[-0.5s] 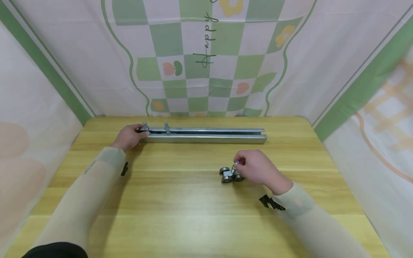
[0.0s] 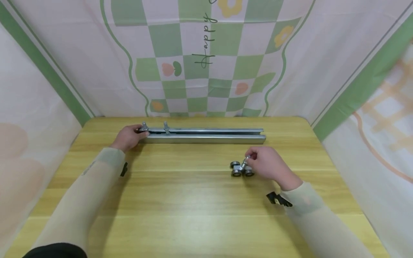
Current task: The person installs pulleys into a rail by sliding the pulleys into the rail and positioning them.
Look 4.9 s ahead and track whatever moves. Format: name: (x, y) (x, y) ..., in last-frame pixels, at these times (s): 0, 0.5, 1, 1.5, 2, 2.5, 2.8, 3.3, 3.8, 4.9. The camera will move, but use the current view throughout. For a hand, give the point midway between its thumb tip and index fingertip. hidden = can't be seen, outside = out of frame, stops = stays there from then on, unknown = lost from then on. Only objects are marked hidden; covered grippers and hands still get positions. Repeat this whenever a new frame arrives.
four-wheeled metal pulley with bolt: (242, 168) (253, 164) (267, 161) (279, 158) (277, 158) (279, 156) (280, 147) (274, 138) (271, 138) (264, 135)
right hand: (254, 159) (266, 155) (280, 152) (293, 146) (291, 150) (293, 147) (294, 138) (287, 128) (283, 129) (273, 127)

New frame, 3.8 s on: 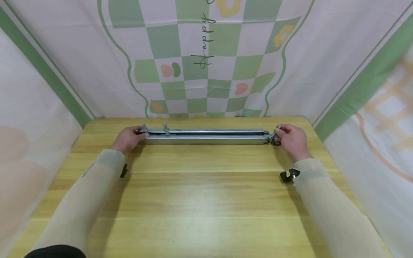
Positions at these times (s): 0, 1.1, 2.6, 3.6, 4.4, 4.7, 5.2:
four-wheeled metal pulley with bolt: (272, 138) (265, 135) (230, 132) (204, 131) (189, 131) stops
right hand: (284, 129) (274, 127) (238, 128) (211, 129) (196, 128) stops

